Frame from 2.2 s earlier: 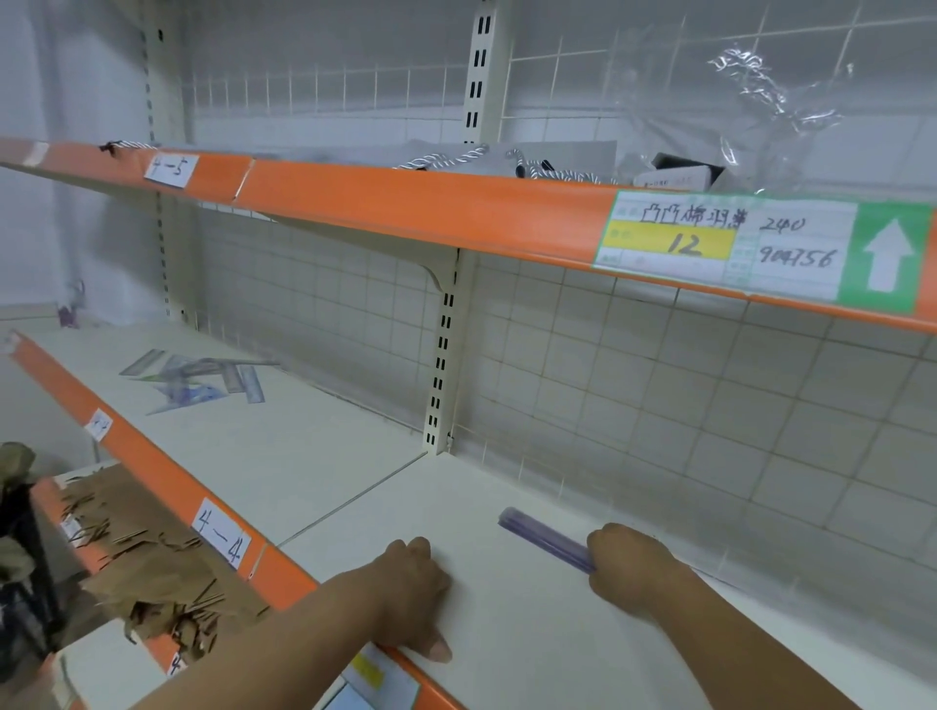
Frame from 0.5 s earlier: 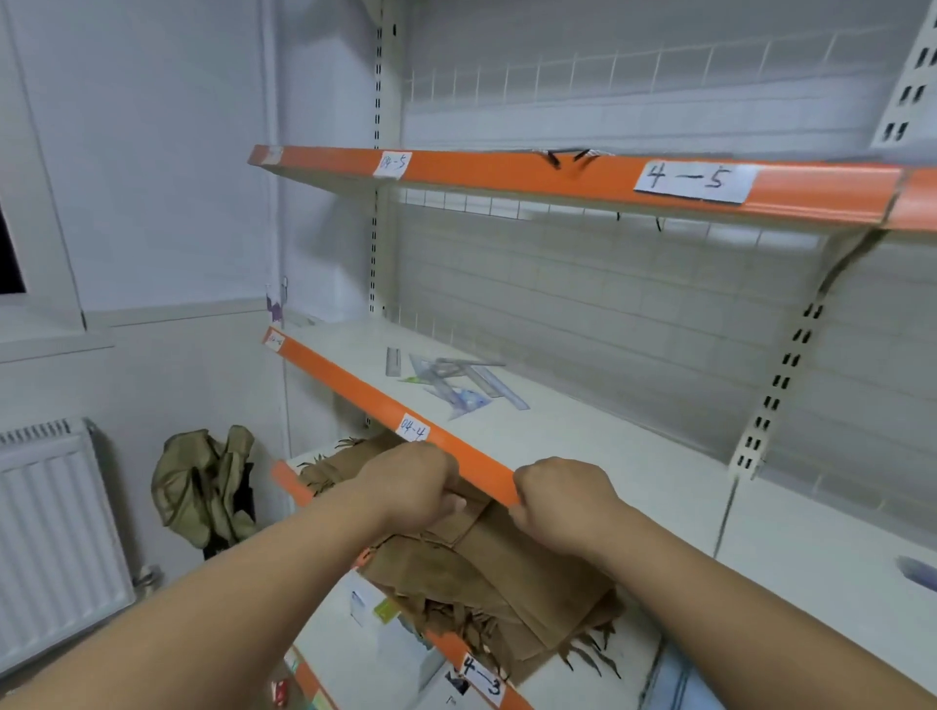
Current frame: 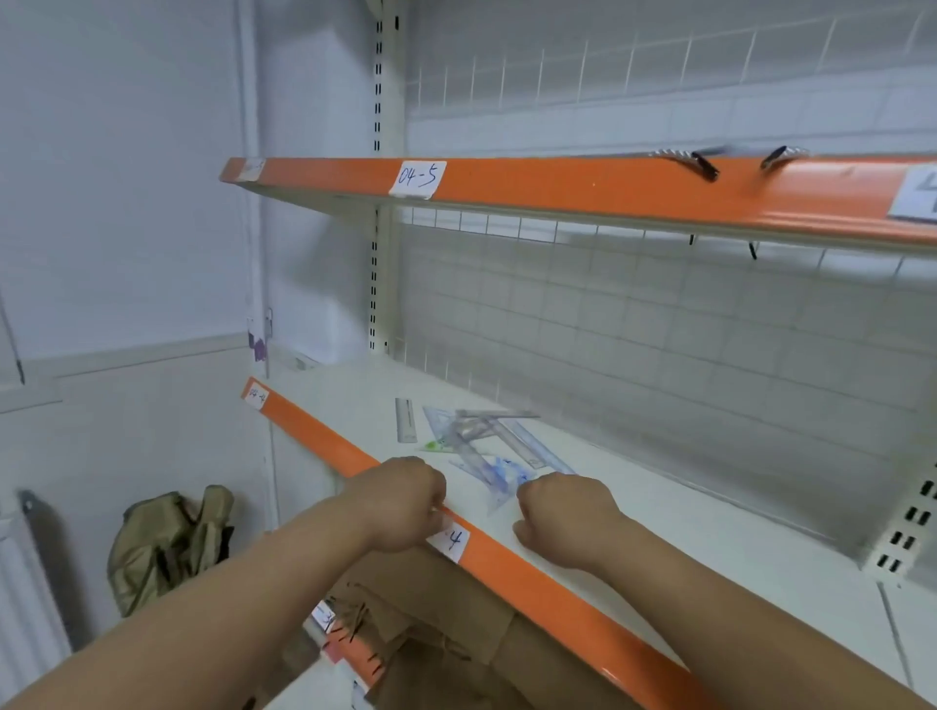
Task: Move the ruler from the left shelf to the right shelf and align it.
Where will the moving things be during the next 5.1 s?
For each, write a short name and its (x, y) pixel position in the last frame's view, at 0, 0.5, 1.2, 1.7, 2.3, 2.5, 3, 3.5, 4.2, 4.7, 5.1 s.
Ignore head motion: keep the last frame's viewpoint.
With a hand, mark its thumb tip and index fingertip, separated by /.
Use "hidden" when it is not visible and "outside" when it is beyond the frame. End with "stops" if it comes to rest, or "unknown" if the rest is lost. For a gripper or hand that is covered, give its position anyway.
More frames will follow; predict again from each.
clear straight ruler: (406, 420) (406, 420) (406, 420) (406, 420) (392, 430) (395, 425) (383, 434) (382, 432) (397, 432) (398, 418) (429, 433)
clear straight ruler: (471, 457) (471, 457) (471, 457) (471, 457) (471, 457) (471, 457) (471, 457) (472, 456) (471, 457) (485, 447) (492, 451)
left hand: (448, 510)/(445, 492) (435, 443)/(434, 433) (400, 408)/(412, 399) (394, 418)/(407, 412) (399, 443)/(397, 428) (403, 428)/(389, 420) (375, 436)/(385, 420) (383, 421)/(379, 421) (379, 437)/(398, 427) (382, 420)/(396, 406) (413, 435)/(431, 422)
right hand: (524, 510)/(525, 507) (497, 458)/(505, 466) (479, 445)/(481, 453) (517, 468)/(511, 470) (520, 472)/(529, 477) (522, 479)/(523, 482) (496, 465)/(512, 466) (486, 464)/(504, 467) (488, 465)/(503, 467) (507, 464)/(520, 454) (521, 482)/(539, 469)

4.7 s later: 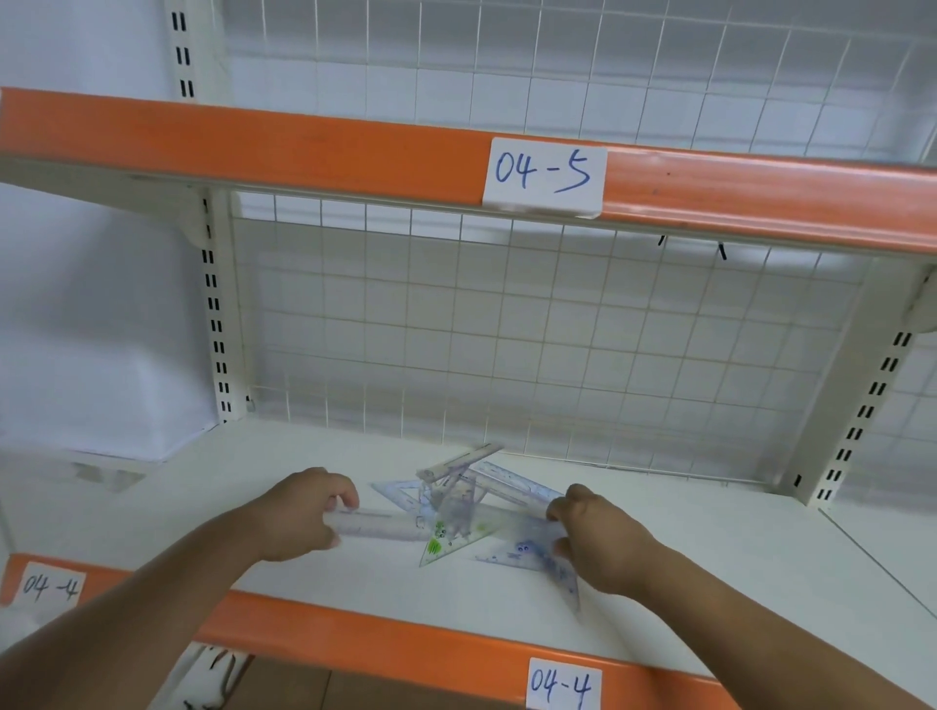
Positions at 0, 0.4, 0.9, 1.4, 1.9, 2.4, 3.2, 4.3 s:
clear straight ruler: (369, 524) (426, 529) (528, 561) (814, 656) outside outside outside outside
clear straight ruler: (524, 527) (549, 533) (661, 588) outside outside outside outside outside
left hand: (341, 535)/(358, 507) (404, 542)/(416, 510) (510, 572)/(521, 537) (772, 657)/(758, 607) outside outside outside outside
right hand: (554, 537)/(551, 514) (595, 559)/(595, 530) (714, 627)/(712, 589) outside outside outside outside outside

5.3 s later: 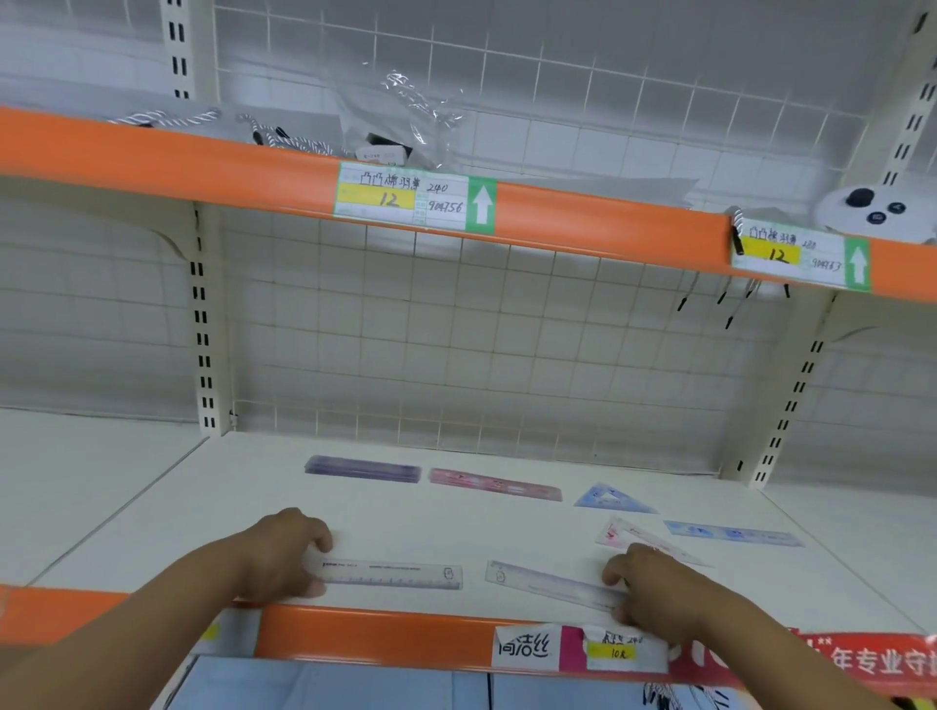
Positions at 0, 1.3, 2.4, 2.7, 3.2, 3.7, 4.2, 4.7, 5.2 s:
clear straight ruler: (559, 587) (552, 584) (552, 579) (550, 575) (482, 527) (378, 473) (355, 461) stops
left hand: (329, 581)/(339, 539) (328, 583)/(339, 539) (336, 592)/(342, 542) (335, 592)/(340, 544) (335, 588)/(339, 538) (276, 589)/(279, 543) stops
right hand: (608, 602)/(593, 571) (587, 589)/(584, 583) (588, 590)/(576, 583) (582, 587)/(560, 561) (510, 539)/(495, 509) (410, 483)/(399, 468) (385, 466)/(382, 455) (384, 471)/(387, 472) (384, 468)/(369, 447)

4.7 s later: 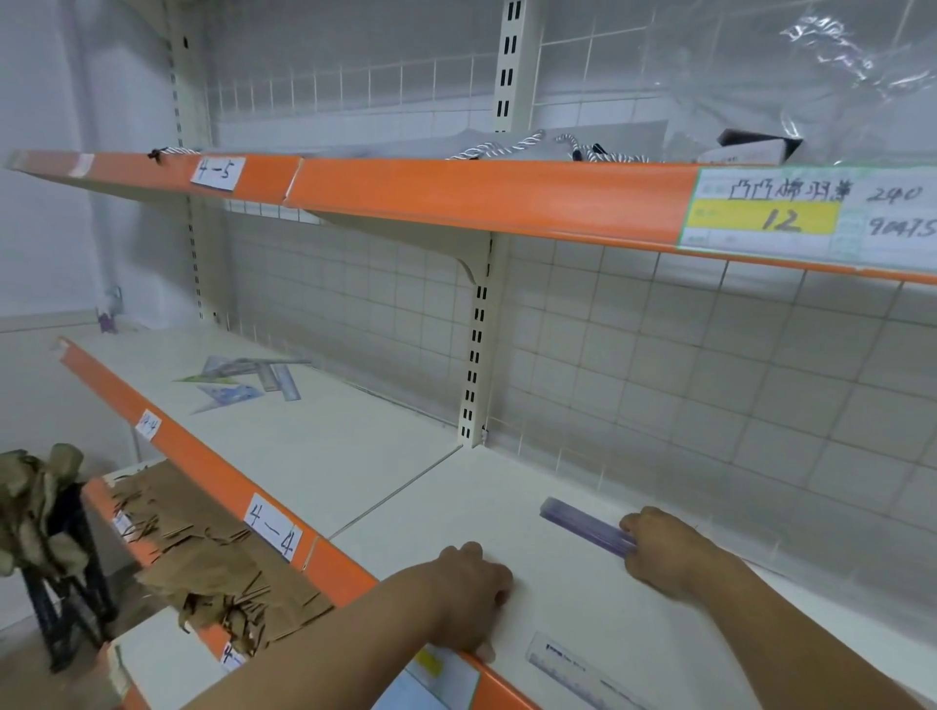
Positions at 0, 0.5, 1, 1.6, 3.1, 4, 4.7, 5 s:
clear straight ruler: (593, 684) (593, 684) (593, 684) (627, 702) (626, 691) (623, 678) (620, 636) (616, 591)
left hand: (494, 646)/(505, 589) (493, 646)/(502, 589) (498, 649)/(503, 591) (498, 649)/(502, 596) (559, 660)/(569, 592) (577, 653)/(563, 626) (553, 625)/(542, 584) (530, 623)/(507, 576)
right hand: (628, 549)/(633, 552) (631, 549)/(615, 513) outside outside/(640, 655) outside (676, 706)/(680, 693) (677, 672)/(679, 643) (643, 616)/(648, 593)

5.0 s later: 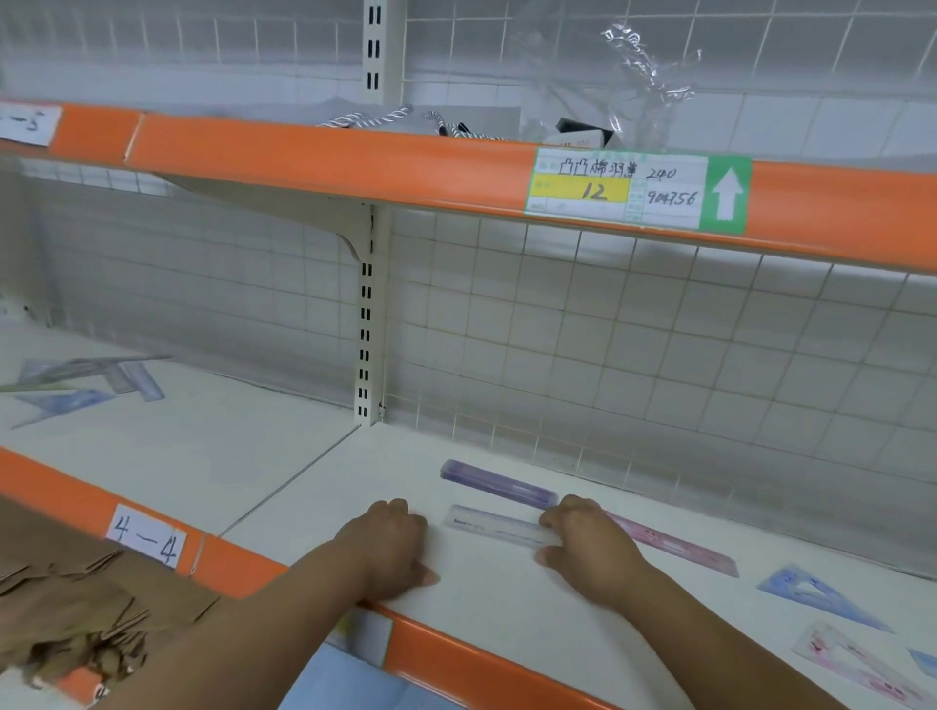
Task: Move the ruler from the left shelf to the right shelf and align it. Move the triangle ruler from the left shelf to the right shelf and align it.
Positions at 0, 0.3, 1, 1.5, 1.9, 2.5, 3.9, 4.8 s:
clear straight ruler: (509, 528) (501, 503) (490, 481) (489, 481) (487, 480) (496, 482) (496, 482) hidden
left hand: (436, 570)/(413, 535) (417, 569)/(390, 533) (414, 568)/(391, 526) (413, 568)/(390, 526) (412, 568)/(392, 524) (424, 542)/(408, 546) outside outside
right hand: (531, 542)/(535, 524) (523, 513)/(531, 502) (515, 492)/(524, 490) (511, 489)/(519, 488) (493, 493)/(498, 489) (498, 573)/(526, 584) (34, 507)/(61, 509) outside

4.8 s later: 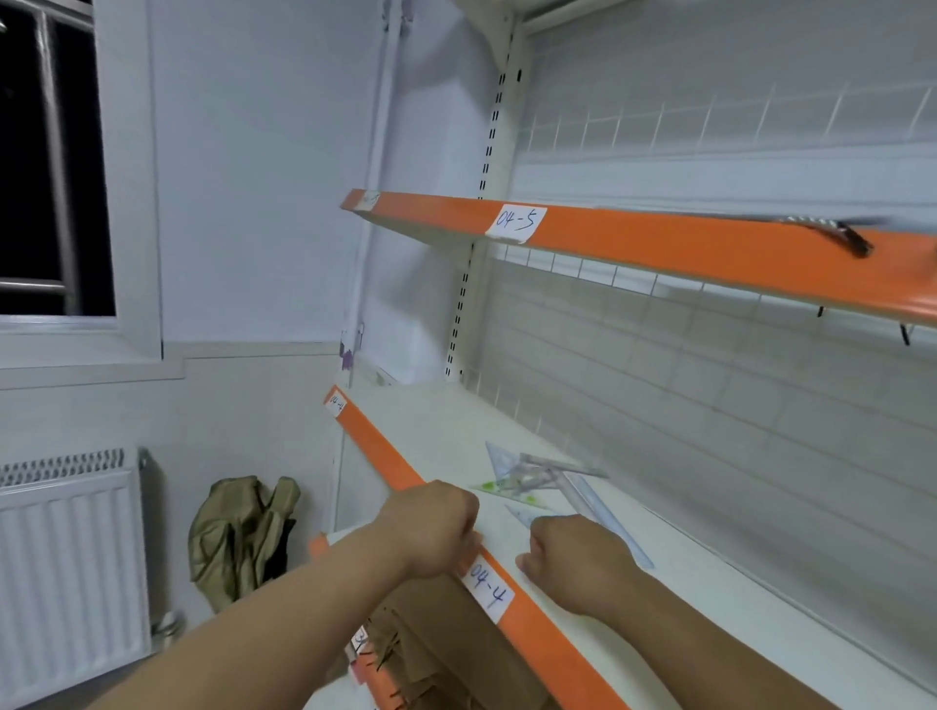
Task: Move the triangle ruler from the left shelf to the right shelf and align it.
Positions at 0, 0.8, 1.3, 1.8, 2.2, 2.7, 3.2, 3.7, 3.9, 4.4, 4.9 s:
blue-patterned clear triangle ruler: (547, 530) (547, 530) (547, 530) (547, 530) (541, 539) (538, 549) (523, 548) (517, 543) (515, 532) (520, 525) (529, 529)
blue-patterned clear triangle ruler: hidden hidden hidden (562, 532) (561, 533) (562, 547) (546, 534) (548, 537) (535, 520) (522, 514) (531, 525)
left hand: (479, 521)/(465, 521) (465, 459)/(454, 461) (498, 477)/(495, 477) (498, 498)/(501, 483) (496, 497)/(507, 482) (495, 492)/(500, 487) (510, 532)/(502, 511) (510, 527)/(488, 505) (511, 516)/(494, 504) (494, 494)/(494, 492) (503, 507)/(512, 490)
right hand: (514, 548)/(546, 560) (485, 483)/(489, 492) (536, 500)/(553, 511) (548, 533)/(575, 549) (551, 540)/(574, 547) (544, 562)/(583, 562) (517, 539)/(568, 544) (556, 548)/(557, 556) (542, 532)/(544, 545) (492, 533)/(532, 536) (536, 545)/(545, 548)

